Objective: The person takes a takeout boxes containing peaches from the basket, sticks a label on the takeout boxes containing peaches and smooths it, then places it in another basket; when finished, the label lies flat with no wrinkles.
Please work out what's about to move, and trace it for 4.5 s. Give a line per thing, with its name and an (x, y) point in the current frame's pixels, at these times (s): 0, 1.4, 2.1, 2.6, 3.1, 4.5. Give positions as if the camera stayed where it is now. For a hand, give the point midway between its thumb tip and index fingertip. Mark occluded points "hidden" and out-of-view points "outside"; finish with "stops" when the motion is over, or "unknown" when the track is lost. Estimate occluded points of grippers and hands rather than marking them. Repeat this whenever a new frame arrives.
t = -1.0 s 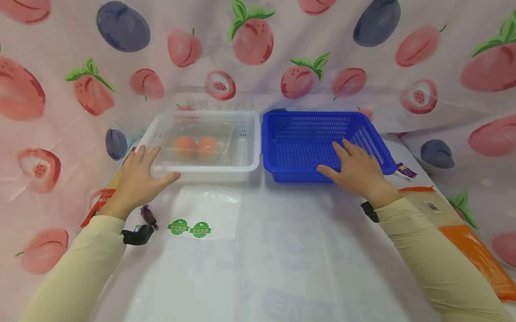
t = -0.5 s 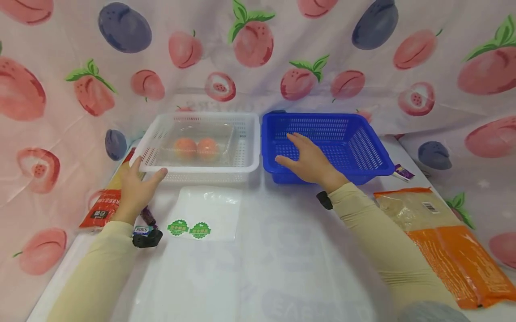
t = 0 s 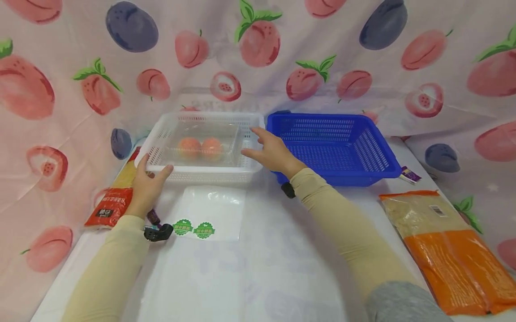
clear plastic takeout box with peaches: (202, 143) (200, 141) (198, 131) (213, 119) (245, 133) (305, 223)
right hand: (248, 140) (224, 140) (227, 133) (246, 120) (285, 131) (345, 220)

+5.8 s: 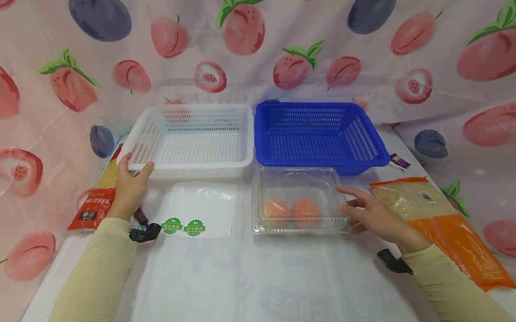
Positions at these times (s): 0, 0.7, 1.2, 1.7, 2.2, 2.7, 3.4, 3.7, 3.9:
white label backing sheet: (201, 210) (201, 210) (201, 210) (201, 210) (206, 213) (215, 220) (215, 218) (211, 204) (208, 200)
round green sticker label: (194, 228) (194, 228) (194, 228) (194, 228) (205, 234) (220, 240) (219, 239) (216, 223) (213, 217)
right hand: (337, 197) (341, 196) (340, 191) (310, 199) (305, 200) (303, 200) (301, 198) (298, 198) (294, 198)

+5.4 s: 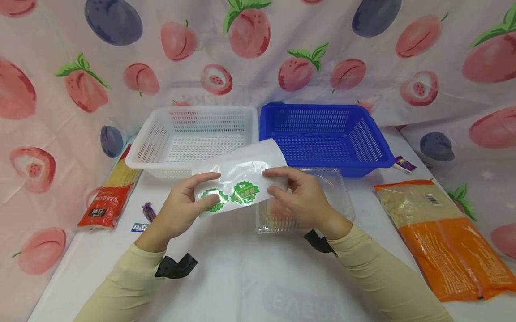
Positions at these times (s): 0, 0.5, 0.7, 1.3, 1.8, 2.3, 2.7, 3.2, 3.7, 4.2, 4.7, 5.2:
white label backing sheet: (239, 176) (240, 177) (240, 176) (224, 185) (224, 188) (211, 189) (204, 198) (213, 207) (221, 211) stops
round green sticker label: (244, 192) (242, 189) (243, 189) (243, 189) (254, 183) (276, 176) (300, 172) (309, 183) (302, 188) stops
left hand: (221, 186) (224, 188) (225, 188) (226, 187) (221, 189) (198, 190) (189, 198) (203, 205) (209, 203) (211, 206) stops
right hand: (268, 184) (267, 180) (261, 183) (248, 193) (258, 186) (278, 180) (302, 176) (310, 184) (306, 189) stops

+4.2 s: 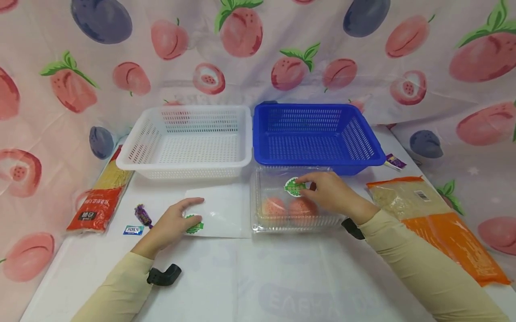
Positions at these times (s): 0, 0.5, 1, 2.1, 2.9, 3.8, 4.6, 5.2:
left hand: (205, 207) (206, 208) (207, 208) (208, 208) (206, 198) (248, 198) (262, 198) (264, 204)
right hand: (299, 187) (299, 188) (298, 186) (288, 193) (296, 186) (327, 184) (333, 197) (344, 201)

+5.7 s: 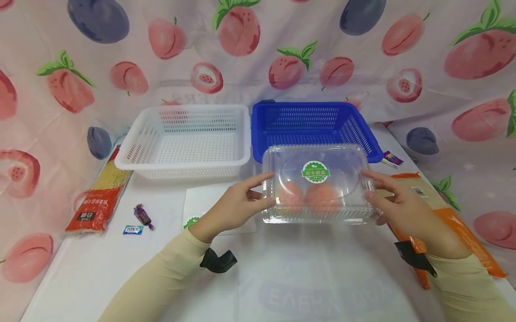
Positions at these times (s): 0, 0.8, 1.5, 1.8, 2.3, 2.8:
clear plastic takeout box with peaches: (318, 183) (333, 133) (327, 117) (322, 122) (315, 129) (307, 131)
round green sticker label: (315, 172) (332, 118) (325, 106) (321, 113) (312, 121) (305, 122)
left hand: (277, 187) (269, 161) (272, 154) stops
right hand: (363, 180) (382, 132) (366, 114) (360, 119) (349, 123) (340, 125)

